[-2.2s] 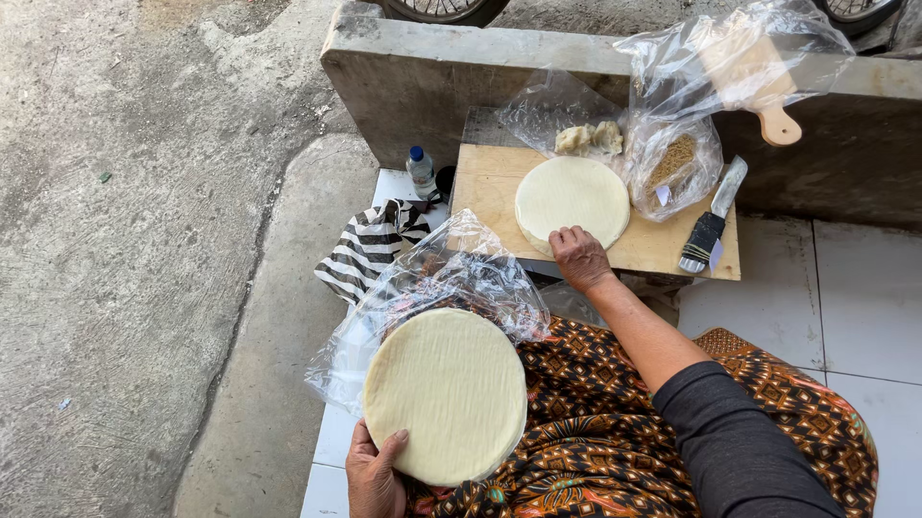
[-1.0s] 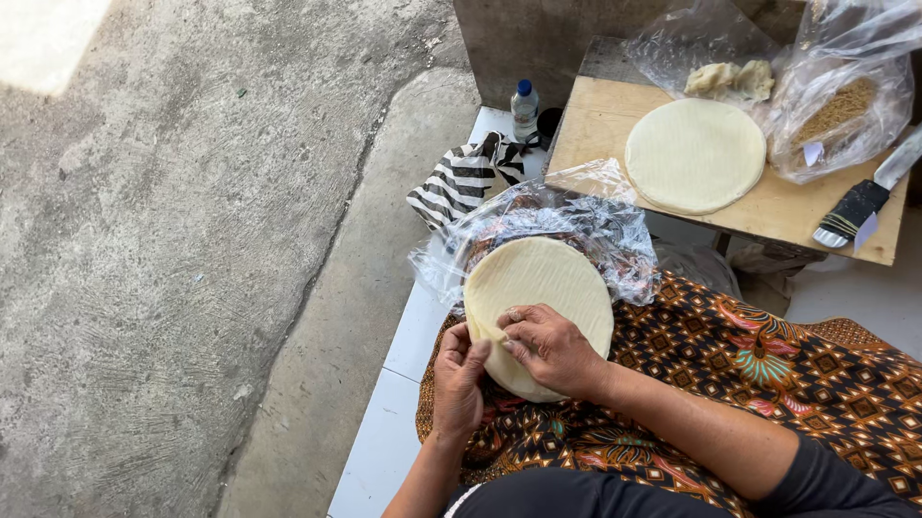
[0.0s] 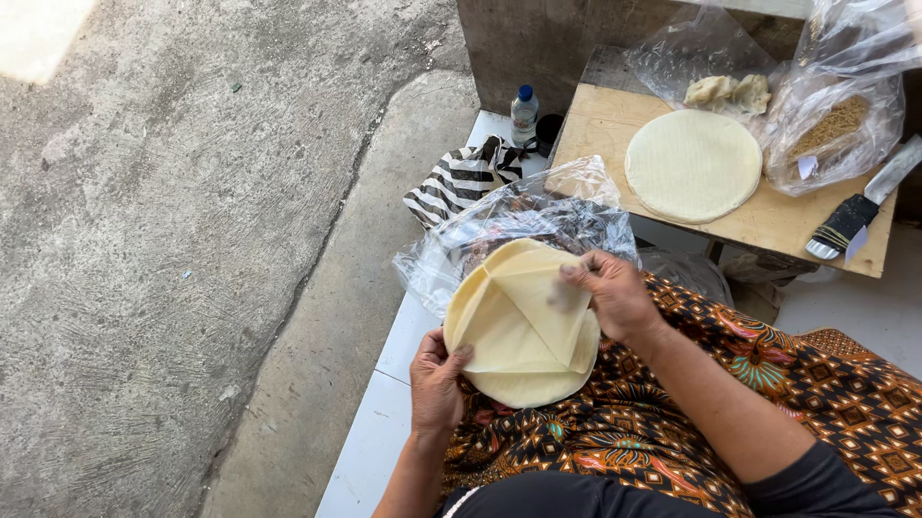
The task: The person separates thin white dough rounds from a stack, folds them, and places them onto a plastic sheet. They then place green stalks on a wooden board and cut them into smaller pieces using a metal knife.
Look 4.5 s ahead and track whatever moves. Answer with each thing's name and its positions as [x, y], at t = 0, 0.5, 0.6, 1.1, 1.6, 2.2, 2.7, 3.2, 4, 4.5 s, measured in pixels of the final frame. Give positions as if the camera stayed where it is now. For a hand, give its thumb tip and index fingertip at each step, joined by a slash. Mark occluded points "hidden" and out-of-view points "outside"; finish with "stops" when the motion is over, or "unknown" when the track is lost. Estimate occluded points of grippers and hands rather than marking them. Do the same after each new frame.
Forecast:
stack of white dough rounds: [521, 327] [514, 335] [517, 335] [508, 341] [509, 342] [512, 333] [528, 305] [523, 297] [574, 311] [608, 288]
clear plastic sheet: [519, 230] [499, 238] [509, 236] [536, 229] [547, 227] [559, 217] [568, 201] [545, 207] [457, 281] [449, 312]
thin white dough round: [536, 299] [624, 261] [648, 260] [750, 62] [686, 161] [694, 159] [695, 150] stops
left hand: [468, 346]/[460, 329] [451, 352]/[443, 331] [454, 354]/[446, 333] [453, 358]/[445, 339] [455, 356]/[443, 339] [457, 348]/[446, 330] [471, 320]/[469, 306] [443, 314]/[458, 306] [482, 324]/[467, 312] [489, 376]/[471, 371]
right hand: [570, 270]/[572, 275] [682, 212]/[688, 216] [713, 183]/[719, 187] [769, 85]/[763, 96] [677, 210]/[678, 198] [666, 217]/[669, 202] [539, 325]/[543, 294] [490, 363]/[492, 336] [613, 291]/[582, 273] [669, 293]/[646, 254]

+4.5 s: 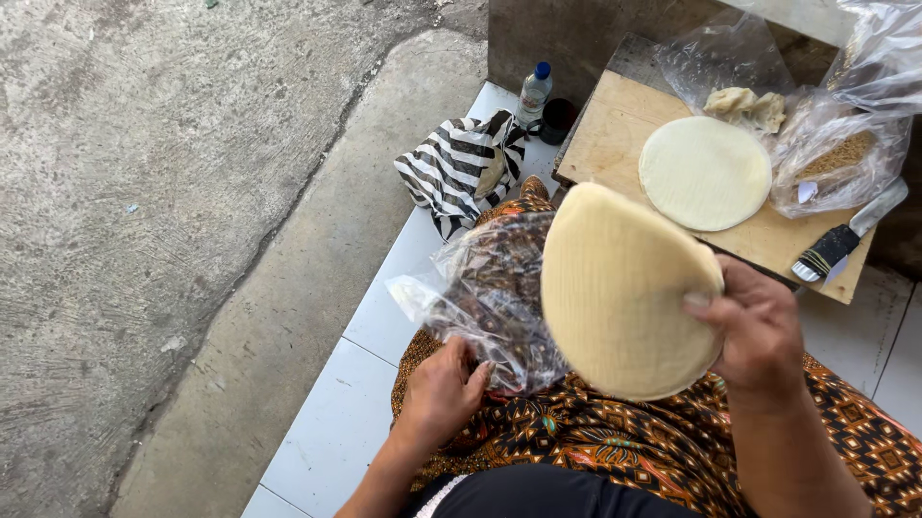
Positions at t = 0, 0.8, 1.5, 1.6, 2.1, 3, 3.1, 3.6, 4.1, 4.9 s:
stack of white dough rounds: [630, 295] [595, 319] [532, 326] [531, 327] [538, 320] [514, 307] [514, 312] [513, 320] [513, 320] [522, 328]
clear plastic sheet: [490, 302] [586, 250] stops
thin white dough round: hidden hidden hidden hidden hidden [513, 305] [513, 308] [519, 309] [519, 305] [633, 274]
left hand: [486, 365]/[467, 358] [460, 318]/[495, 309] [480, 344]/[489, 325] [483, 345]/[490, 326] [482, 348]/[486, 324] [415, 314]/[480, 299] [418, 314]/[481, 300] [479, 338]/[488, 319] [490, 336]/[484, 311] [480, 341]/[475, 320]
right hand: [693, 309]/[675, 267] [636, 364]/[626, 327] [586, 291]/[575, 288] [580, 301]/[571, 289] [590, 302]/[583, 281] [495, 393]/[497, 351] [499, 372]/[497, 350] [560, 300]/[544, 300] [547, 317]/[537, 309] [713, 237]/[708, 221]

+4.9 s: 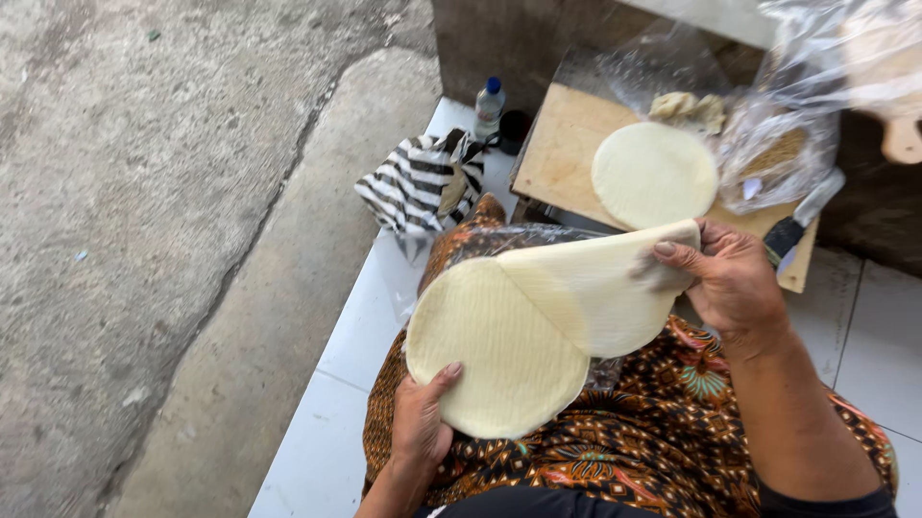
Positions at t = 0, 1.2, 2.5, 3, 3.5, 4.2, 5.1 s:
stack of white dough rounds: [497, 348] [480, 340] [488, 322] [522, 306] stops
thin white dough round: [598, 288] [657, 174] [678, 162] stops
left hand: [456, 366]/[450, 344] [452, 358]/[435, 343] [451, 339]/[437, 315] [447, 328]/[474, 314] [440, 323]/[475, 310] [442, 327]/[473, 314] [485, 346]/[485, 324]
right hand: [668, 249]/[662, 233] [636, 214]/[637, 192] [601, 232]/[603, 221] [506, 361]/[513, 341] [498, 356]/[502, 336] [504, 378]/[507, 349] [511, 348]/[509, 347]

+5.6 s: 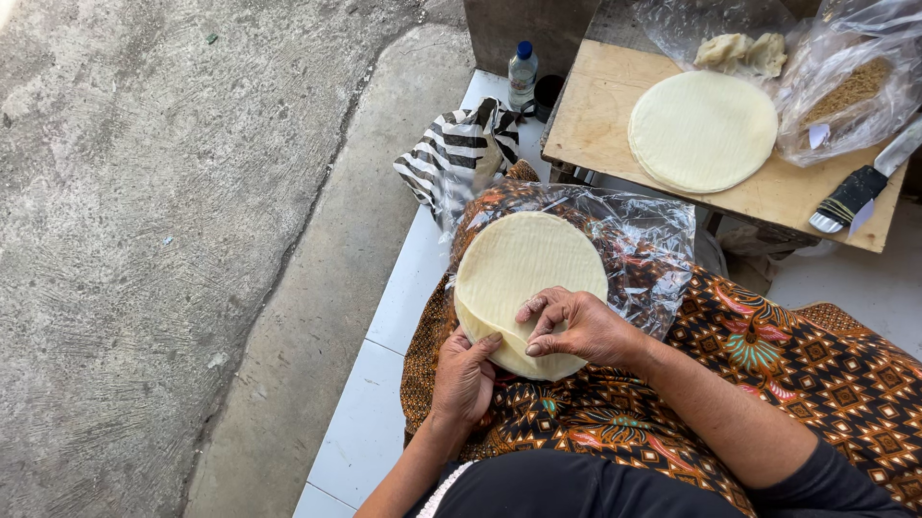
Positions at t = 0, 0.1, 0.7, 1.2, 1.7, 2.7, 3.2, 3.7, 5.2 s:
stack of white dough rounds: [530, 294] [530, 294] [529, 294] [530, 294] [531, 292] [528, 297] [526, 303] [533, 309] [518, 313]
thin white dough round: [530, 292] [529, 293] [523, 295] [523, 294] [521, 294] [524, 298] [532, 302] [659, 213] [722, 122]
left hand: [494, 333]/[497, 316] [492, 332]/[495, 315] [491, 333]/[496, 315] [499, 338]/[500, 314] [495, 331]/[499, 315] [500, 339]/[495, 316] [490, 330]/[490, 316] [482, 331]/[484, 320] [480, 332]/[476, 322]
right hand: [532, 353]/[535, 347] [532, 356]/[532, 347] [527, 362]/[523, 352] [526, 358]/[521, 351] [529, 376]/[533, 359] [553, 294]/[553, 300] [547, 293]/[550, 299] [722, 150]/[713, 158] [658, 198]/[676, 176]

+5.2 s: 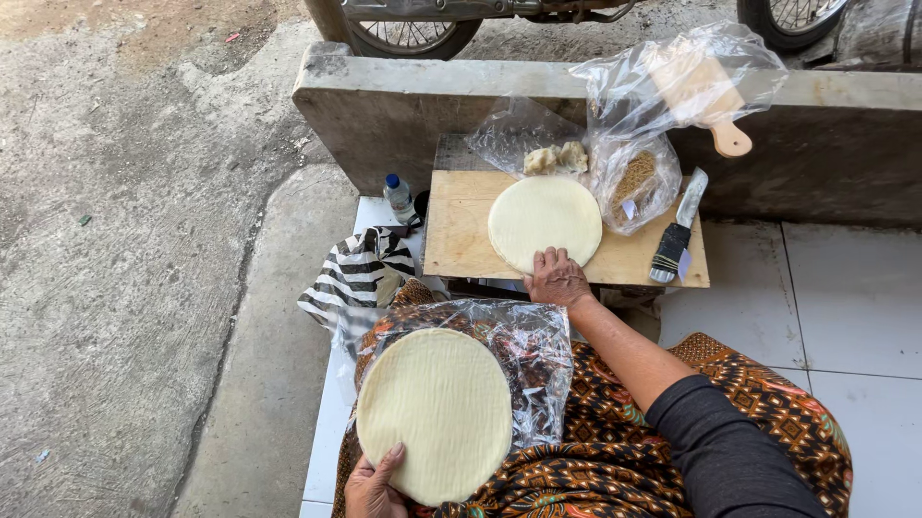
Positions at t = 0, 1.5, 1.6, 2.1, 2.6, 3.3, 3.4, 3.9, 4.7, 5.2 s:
stack of white dough rounds: [434, 416] [439, 395] [445, 399] [447, 409] [441, 410] [441, 403] [439, 402] [446, 375] [443, 380] [443, 383]
thin white dough round: [545, 224] [524, 239] [524, 239] [524, 239] [524, 239] hidden hidden hidden hidden hidden
thin white dough round: hidden [441, 383] [451, 378] [527, 290] [561, 170] [550, 217] [549, 214] [537, 221] stops
left hand: [398, 447]/[395, 436] [406, 443]/[402, 425] [406, 445]/[402, 426] [404, 459]/[401, 431] [406, 455]/[404, 436] [405, 450]/[401, 429] [404, 450]/[400, 428] [399, 435]/[407, 411] [408, 434]/[410, 414] [415, 431]/[410, 411]
right hand: [532, 278]/[541, 257] [476, 351]/[472, 361] [493, 327]/[489, 336] [568, 210]/[564, 219] [566, 211]/[565, 211] [543, 268]/[543, 252] [541, 262]/[541, 247] [433, 475]/[434, 420] [438, 432]/[442, 425] [442, 431]/[442, 429]

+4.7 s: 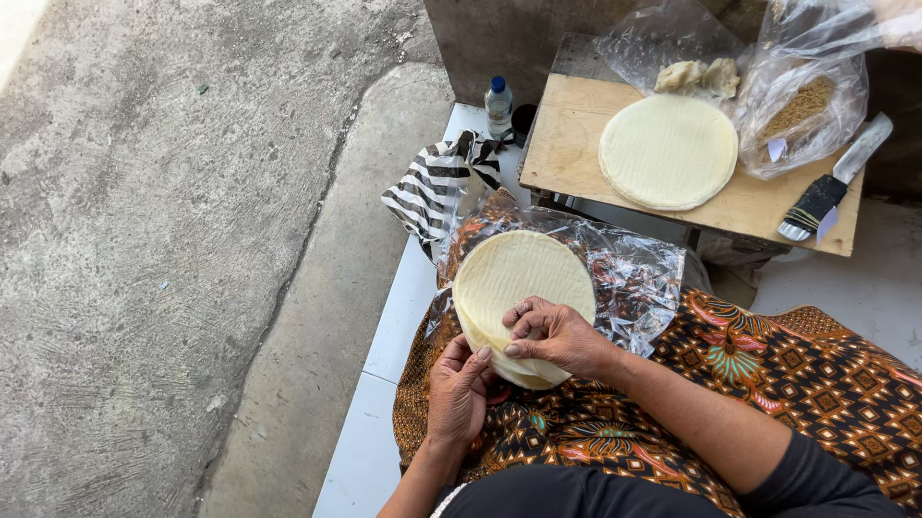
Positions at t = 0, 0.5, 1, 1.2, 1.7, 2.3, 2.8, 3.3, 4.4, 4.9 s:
stack of white dough rounds: [523, 307] [523, 309] [521, 311] [523, 309] [524, 309] [522, 310] [517, 315] [511, 332] stops
thin white dough round: [523, 302] [522, 305] [521, 306] [523, 305] [524, 304] [521, 309] [520, 311] [539, 295] [682, 112] [663, 155]
left hand: [482, 349]/[484, 332] [488, 348]/[485, 330] [488, 349]/[484, 330] [486, 351]/[487, 331] [488, 352]/[487, 336] [487, 350]/[484, 338] [478, 352]/[474, 345] [458, 360]/[456, 349] stops
right hand: [511, 354]/[514, 349] [515, 354]/[513, 353] [511, 361]/[510, 359] [510, 365]/[507, 356] [512, 363]/[508, 357] [524, 336]/[525, 341] [534, 313]/[533, 323] [555, 261]/[555, 260] [659, 158]/[658, 156] [641, 213]/[637, 198]

